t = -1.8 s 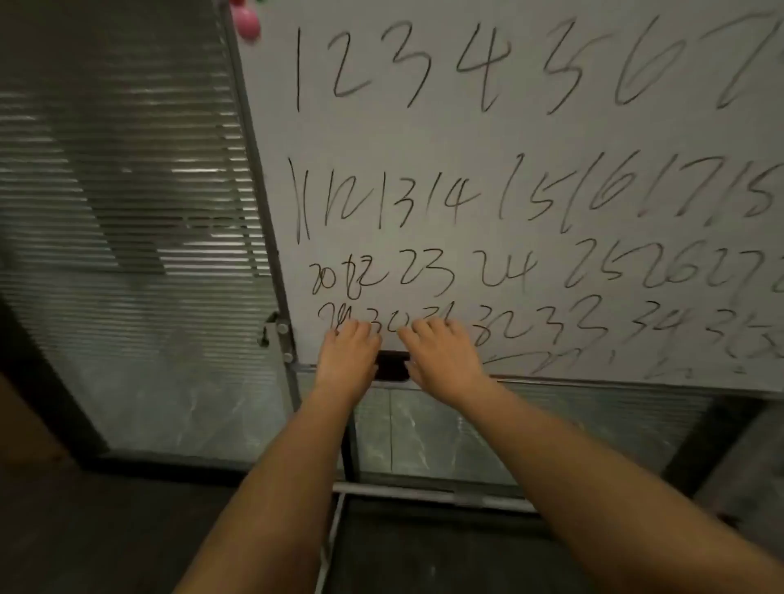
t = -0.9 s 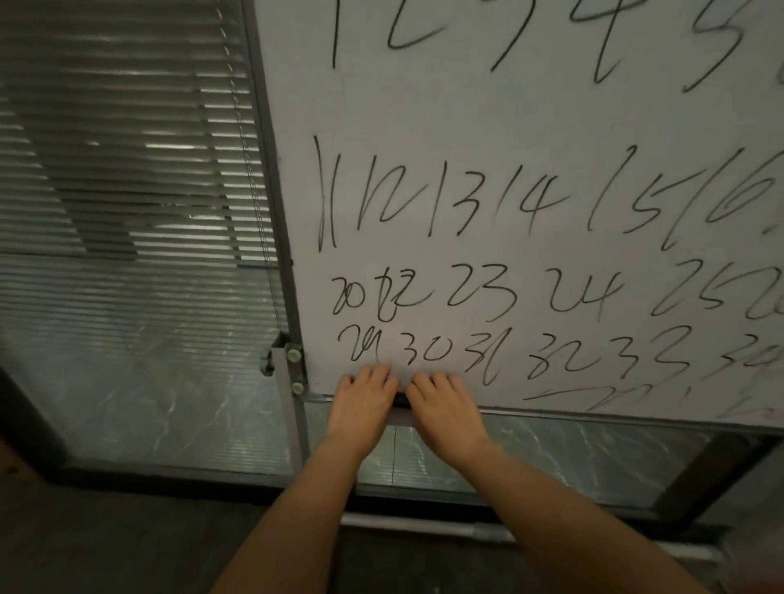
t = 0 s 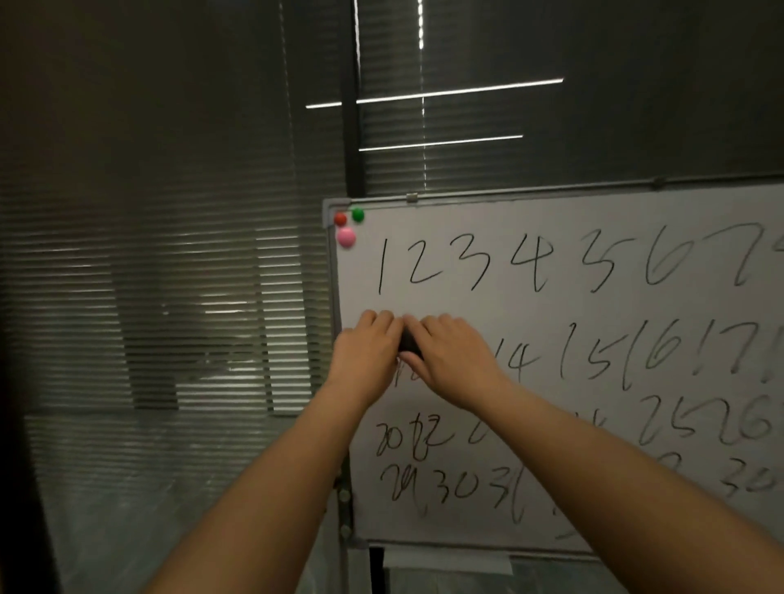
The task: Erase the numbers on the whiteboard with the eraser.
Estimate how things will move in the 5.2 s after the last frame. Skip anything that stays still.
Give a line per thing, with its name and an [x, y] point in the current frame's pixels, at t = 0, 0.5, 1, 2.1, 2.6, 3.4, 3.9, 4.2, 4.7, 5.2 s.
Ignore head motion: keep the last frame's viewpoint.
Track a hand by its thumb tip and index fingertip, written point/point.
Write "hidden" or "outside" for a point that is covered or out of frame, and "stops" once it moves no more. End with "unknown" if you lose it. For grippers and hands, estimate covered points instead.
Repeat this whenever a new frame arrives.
black whiteboard eraser: [408, 339] [422, 257] [411, 242] [414, 254] [430, 246] [445, 272] [449, 285] [493, 237] [492, 253] [491, 298]
left hand: [395, 340]/[400, 309] [380, 268]/[375, 227] [372, 247]/[374, 205] [376, 223]/[377, 192] [377, 226]/[379, 193] [390, 224]/[379, 192] [391, 225]/[380, 193] [390, 225]/[378, 194] [390, 226]/[378, 194] [444, 251]/[448, 211]
right hand: [399, 346]/[406, 309] [425, 274]/[427, 237] [412, 251]/[409, 221] [413, 263]/[404, 237] [426, 255]/[421, 226] [444, 276]/[435, 253] [451, 287]/[439, 266] [485, 248]/[494, 220] [493, 258]/[483, 234] [492, 302]/[484, 279]

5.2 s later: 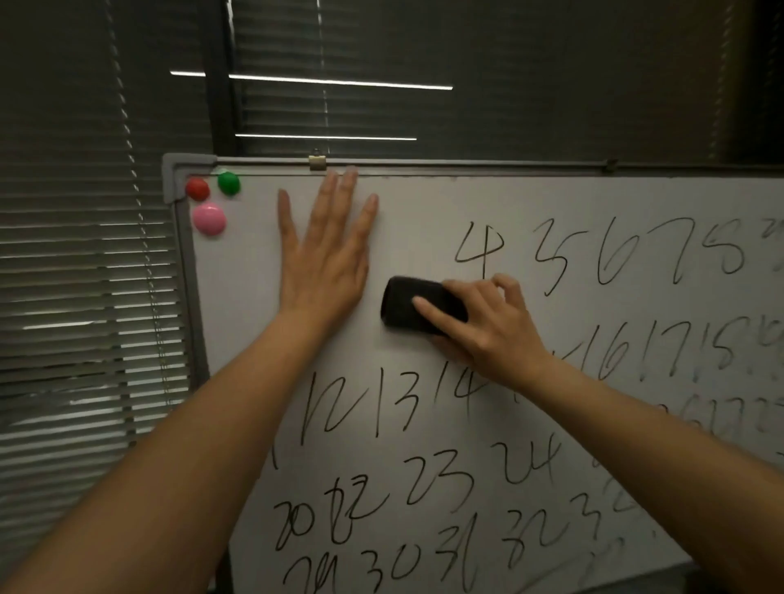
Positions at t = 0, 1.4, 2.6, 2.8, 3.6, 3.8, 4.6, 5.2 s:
black whiteboard eraser: [429, 307] [503, 305] [612, 212] [591, 213] [567, 256] [585, 218] [605, 249] [645, 235]
left hand: [365, 243]/[369, 185] [438, 241]/[438, 200] [500, 228]/[505, 184] [507, 228]/[511, 183] [507, 230]/[511, 185] [508, 230]/[512, 185] [506, 239]/[518, 197] [505, 238]/[518, 194]
right hand: [431, 314]/[422, 283] [504, 301]/[494, 287] [604, 224]/[616, 180] [588, 223]/[591, 185] [576, 253]/[563, 233] [586, 228]/[587, 194] [600, 266]/[604, 227] [634, 249]/[649, 214]

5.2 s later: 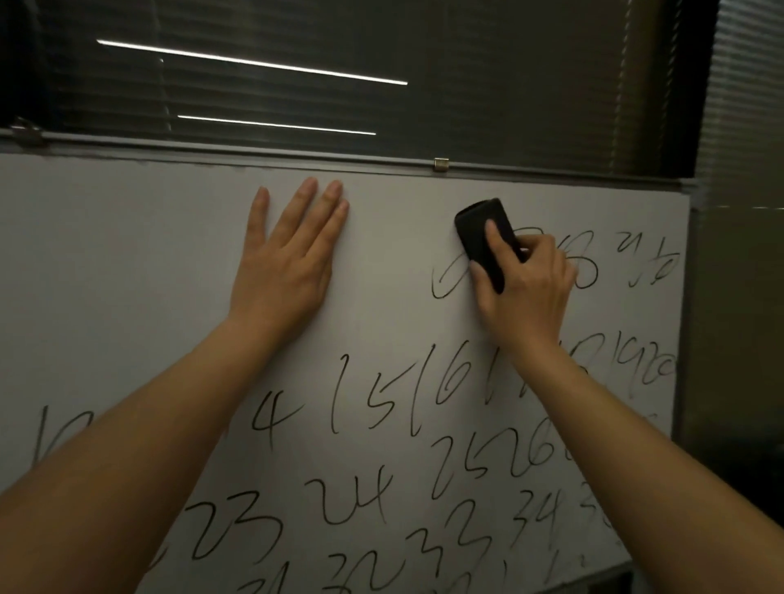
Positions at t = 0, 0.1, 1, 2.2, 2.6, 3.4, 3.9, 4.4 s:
black whiteboard eraser: [490, 246] [473, 266] [469, 306] [515, 275] [563, 247] [598, 248] [582, 302] [595, 294]
left hand: [324, 244]/[336, 192] [322, 244]/[334, 192] [439, 232]/[461, 186] [450, 243]/[451, 197] [450, 250]/[455, 203] [514, 227]/[517, 179] [520, 256]/[525, 213] [515, 255]/[517, 211]
right hand: [479, 261]/[495, 222] [463, 281]/[474, 240] [473, 317]/[465, 285] [520, 292]/[517, 257] [562, 263]/[564, 227] [592, 265]/[600, 227] [581, 311]/[580, 284] [586, 307]/[597, 272]

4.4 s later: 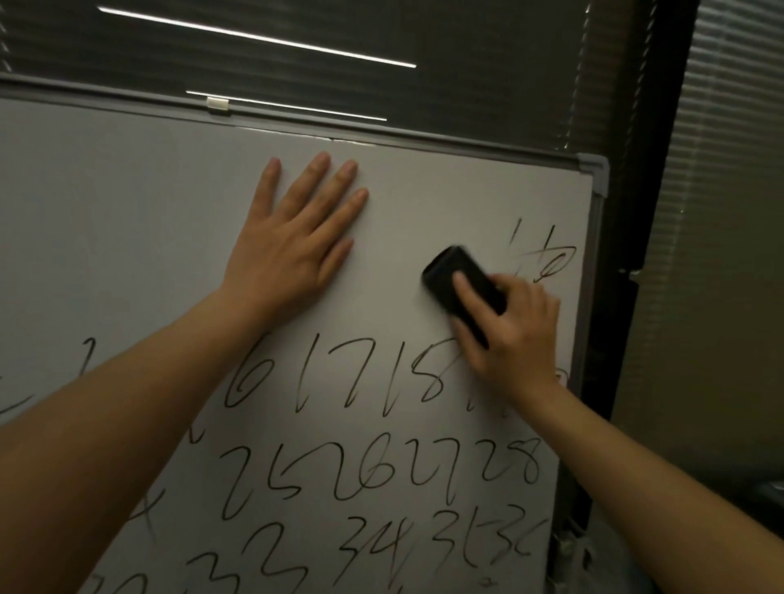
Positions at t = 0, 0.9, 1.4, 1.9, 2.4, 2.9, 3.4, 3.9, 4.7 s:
black whiteboard eraser: [466, 291] [528, 298] [555, 316] [572, 288] [483, 313] [466, 324] [245, 279] outside outside
left hand: [350, 235]/[361, 180] [355, 237]/[364, 181] [353, 236]/[361, 179] [352, 238]/[358, 178] [349, 237]/[357, 181] [323, 239]/[337, 186] outside/[8, 179] outside outside
right hand: [458, 307]/[465, 264] [514, 311]/[531, 267] [532, 326]/[559, 293] [546, 297]/[577, 266] [474, 328]/[488, 285] [454, 338]/[466, 293] [240, 298]/[240, 249] outside outside

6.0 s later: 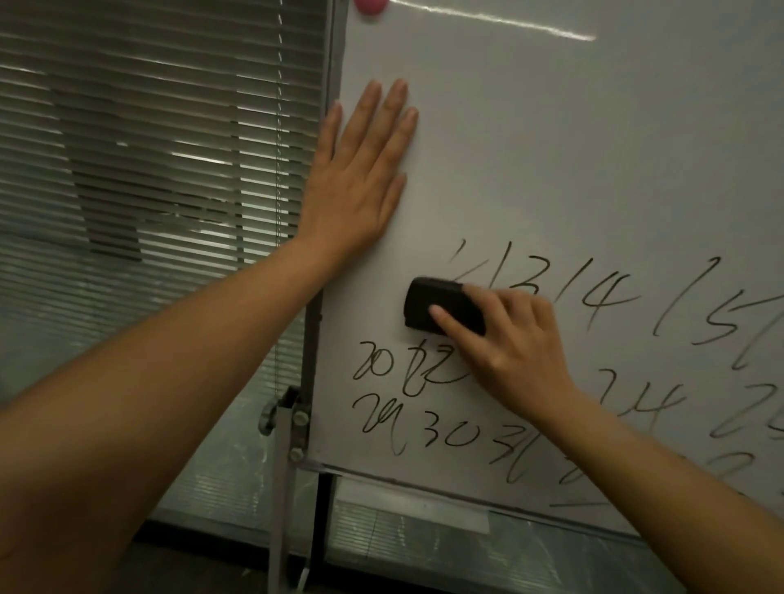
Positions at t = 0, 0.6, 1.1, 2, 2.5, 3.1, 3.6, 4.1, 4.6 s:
black whiteboard eraser: [450, 309] [485, 327] [524, 312] [564, 316] [573, 300] [612, 307] [657, 278] [661, 289] [536, 321]
left hand: [400, 163]/[403, 97] [412, 174]/[406, 109] [412, 172]/[402, 103] [424, 191]/[404, 121] [564, 172]/[604, 113] [578, 189]/[617, 121] [575, 183]/[610, 119] stops
right hand: [472, 314]/[444, 291] [505, 331]/[480, 310] [539, 323]/[524, 294] [580, 327]/[559, 296] [570, 316]/[576, 283] [609, 324]/[617, 290] [650, 294]/[663, 256] [677, 305]/[667, 267] [559, 326]/[527, 305]

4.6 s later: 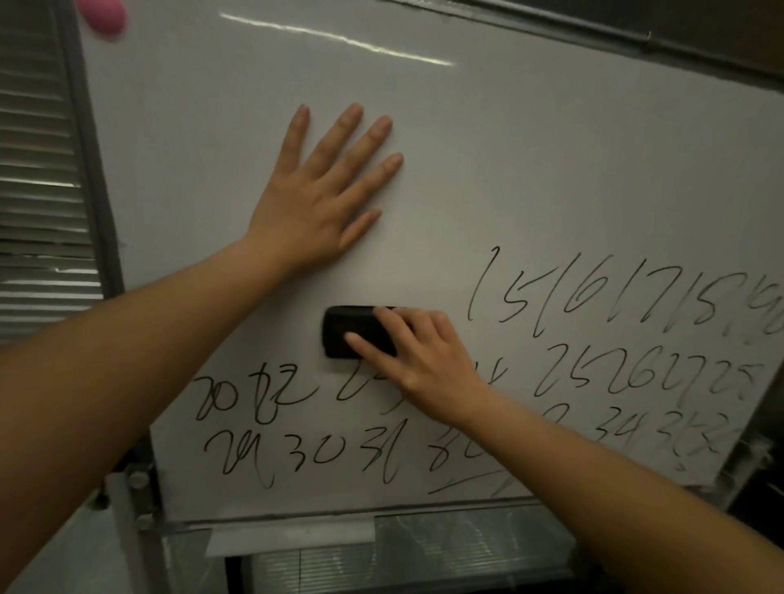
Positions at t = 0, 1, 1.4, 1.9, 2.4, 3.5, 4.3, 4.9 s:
black whiteboard eraser: [366, 332] [406, 377] [559, 237] [507, 335] [537, 282] [587, 265] [606, 255] [654, 245]
left hand: [376, 196]/[392, 139] [416, 200]/[436, 143] [484, 180]/[510, 138] [478, 194]/[492, 152] [475, 198]/[495, 153] [482, 200]/[505, 152] stops
right hand: [386, 333]/[356, 317] [419, 383]/[397, 353] [564, 252]/[555, 216] [530, 330]/[488, 321] [539, 289]/[537, 268] [596, 276]/[590, 245] [605, 267]/[610, 234] [643, 260]/[655, 221]

